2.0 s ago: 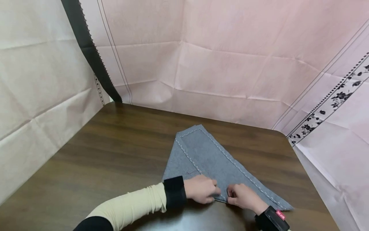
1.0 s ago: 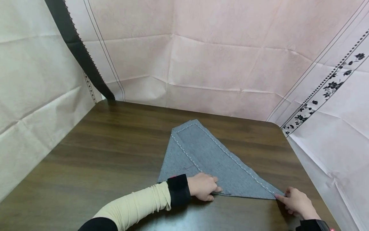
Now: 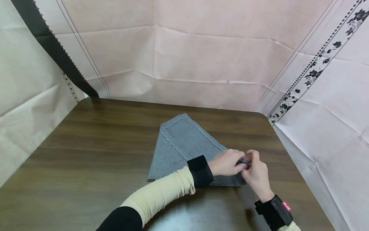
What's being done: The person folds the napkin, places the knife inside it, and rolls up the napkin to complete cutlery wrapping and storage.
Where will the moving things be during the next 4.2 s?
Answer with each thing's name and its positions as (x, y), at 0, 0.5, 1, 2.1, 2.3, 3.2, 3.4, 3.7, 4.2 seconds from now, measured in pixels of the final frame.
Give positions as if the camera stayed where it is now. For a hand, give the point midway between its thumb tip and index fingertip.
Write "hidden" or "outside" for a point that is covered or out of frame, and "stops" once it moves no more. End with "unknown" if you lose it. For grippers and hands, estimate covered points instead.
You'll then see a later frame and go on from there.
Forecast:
left hand: (241, 164) (216, 152) (174, 157) (147, 175) (148, 175) (147, 178) (148, 179) (147, 178) (158, 179)
right hand: (245, 161) (231, 171) (211, 177) (214, 183) (213, 184) (199, 150) (198, 149) (198, 148) (195, 175)

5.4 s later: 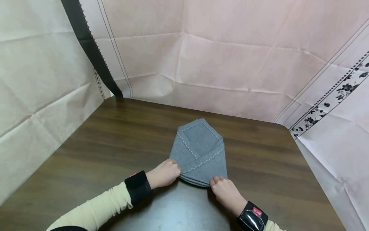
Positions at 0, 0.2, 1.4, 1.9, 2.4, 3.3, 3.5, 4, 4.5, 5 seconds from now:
left hand: (174, 174) (174, 171) (173, 160) (168, 161) (172, 169) (176, 165) (176, 161) (174, 154) (179, 151) (181, 159)
right hand: (215, 186) (216, 182) (220, 173) (220, 175) (222, 179) (223, 174) (224, 171) (227, 163) (228, 163) (224, 166)

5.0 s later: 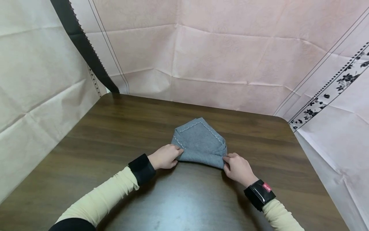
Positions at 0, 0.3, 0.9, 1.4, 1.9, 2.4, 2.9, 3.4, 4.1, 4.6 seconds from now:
grey cloth napkin with white stitching: (199, 144) (199, 145) (197, 150) (196, 149) (195, 147) (195, 146) (194, 154) (194, 151) (195, 157) (195, 150)
left hand: (179, 157) (176, 154) (171, 158) (169, 146) (169, 144) (170, 151) (167, 154) (165, 143) (170, 149) (172, 139)
right hand: (223, 162) (222, 164) (223, 167) (223, 154) (222, 152) (217, 158) (219, 166) (223, 150) (216, 161) (218, 145)

